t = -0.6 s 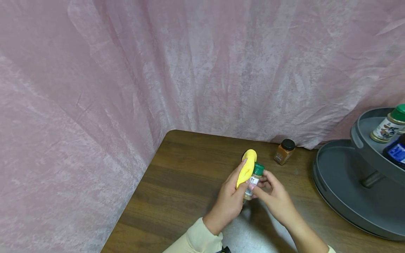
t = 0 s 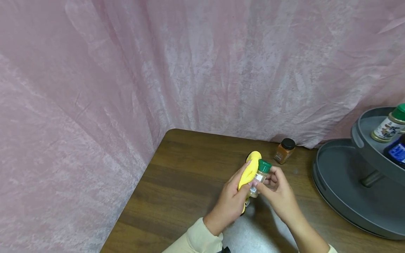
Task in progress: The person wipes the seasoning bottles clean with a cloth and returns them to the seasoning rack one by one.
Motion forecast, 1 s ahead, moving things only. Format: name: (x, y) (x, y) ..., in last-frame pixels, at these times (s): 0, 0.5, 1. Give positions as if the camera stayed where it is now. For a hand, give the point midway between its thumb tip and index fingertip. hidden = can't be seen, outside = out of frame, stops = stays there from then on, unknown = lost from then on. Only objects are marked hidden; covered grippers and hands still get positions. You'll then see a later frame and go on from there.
green-capped spice bottle with white label: (259, 178) (261, 174) (283, 165)
right hand: (255, 174) (258, 171) (280, 162)

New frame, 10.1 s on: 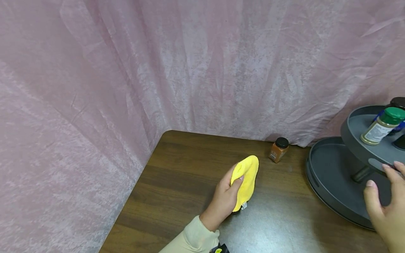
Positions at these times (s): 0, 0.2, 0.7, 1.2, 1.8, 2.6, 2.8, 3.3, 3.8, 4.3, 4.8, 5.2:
yellow cleaning cloth: (246, 180) (246, 180) (244, 180) (244, 179) (244, 182) (245, 182) (245, 182) (244, 182) (242, 181) (239, 175) (235, 173) (236, 172)
black-capped jar of orange spice: (278, 150) (278, 150) (278, 150) (278, 150) (278, 150) (279, 151) (279, 150) (282, 147) (273, 164) (258, 176) stops
left hand: (241, 169) (241, 169) (240, 168) (239, 168) (238, 169) (238, 170) (238, 171) (236, 170) (235, 170) (231, 166) (237, 171) (237, 170)
right hand: (377, 171) (358, 168) (339, 160) (310, 160) (285, 153) (278, 150) (278, 150) (279, 148) (271, 161) (252, 175) (248, 177) (249, 174)

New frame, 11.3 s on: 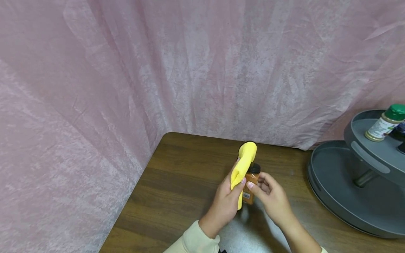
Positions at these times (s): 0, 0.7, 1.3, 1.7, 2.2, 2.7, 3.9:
yellow cleaning cloth: (242, 167) (252, 172) (241, 168) (245, 169) (250, 174) (240, 167) (244, 170)
black-capped jar of orange spice: (251, 183) (269, 171) (250, 185) (255, 180) (266, 174) (247, 186) (254, 181)
left hand: (241, 168) (251, 176) (241, 169) (244, 171) (249, 175) (238, 167) (243, 170)
right hand: (247, 179) (266, 166) (248, 177) (253, 173) (262, 168) (244, 179) (252, 173)

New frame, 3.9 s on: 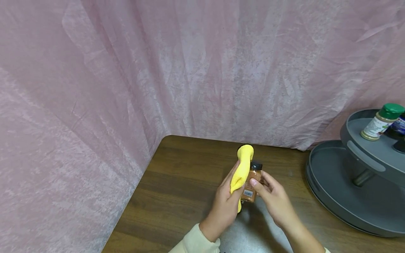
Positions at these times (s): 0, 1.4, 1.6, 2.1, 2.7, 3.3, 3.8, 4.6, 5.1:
yellow cleaning cloth: (242, 171) (249, 177) (246, 175) (236, 169) (247, 175) (237, 169) (236, 167) (245, 175) (236, 170)
black-capped jar of orange spice: (252, 182) (268, 168) (262, 170) (245, 183) (264, 170) (249, 180) (247, 183) (261, 172) (247, 182)
left hand: (241, 171) (248, 177) (246, 175) (237, 169) (248, 176) (239, 171) (238, 170) (246, 175) (238, 171)
right hand: (250, 174) (264, 165) (260, 168) (244, 179) (263, 168) (248, 176) (245, 178) (259, 168) (245, 178)

